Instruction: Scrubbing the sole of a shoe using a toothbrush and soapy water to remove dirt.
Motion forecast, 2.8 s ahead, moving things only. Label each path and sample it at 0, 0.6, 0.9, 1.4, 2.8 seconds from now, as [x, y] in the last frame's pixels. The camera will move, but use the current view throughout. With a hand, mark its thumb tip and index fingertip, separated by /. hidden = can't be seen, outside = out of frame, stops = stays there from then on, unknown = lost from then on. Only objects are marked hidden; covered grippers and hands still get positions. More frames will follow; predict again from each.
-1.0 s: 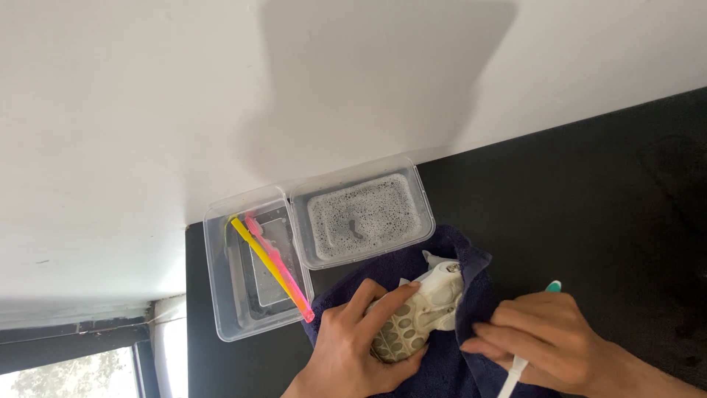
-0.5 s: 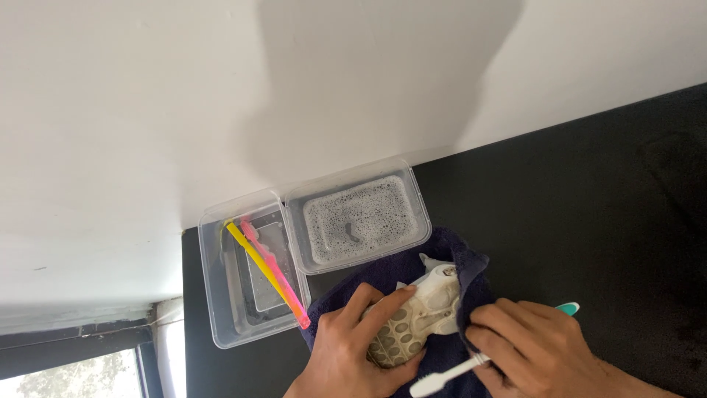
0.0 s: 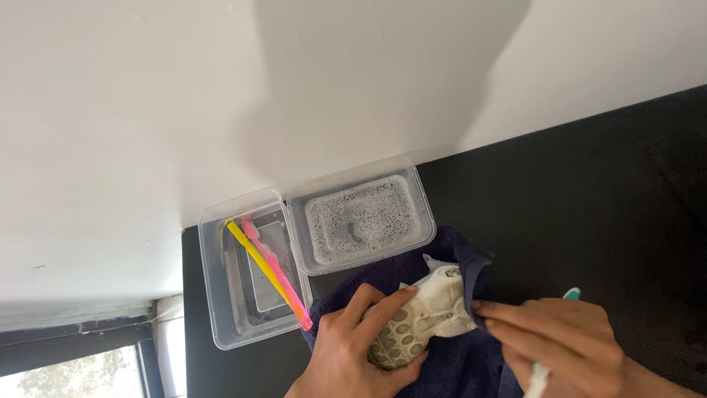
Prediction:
white and teal toothbrush: [550, 348] [552, 348] [558, 343] [568, 329] [569, 341]
right hand: [502, 312]/[485, 323] [511, 310]/[498, 316] [518, 320]/[496, 322] [481, 329]/[479, 332] [523, 319]/[508, 306]

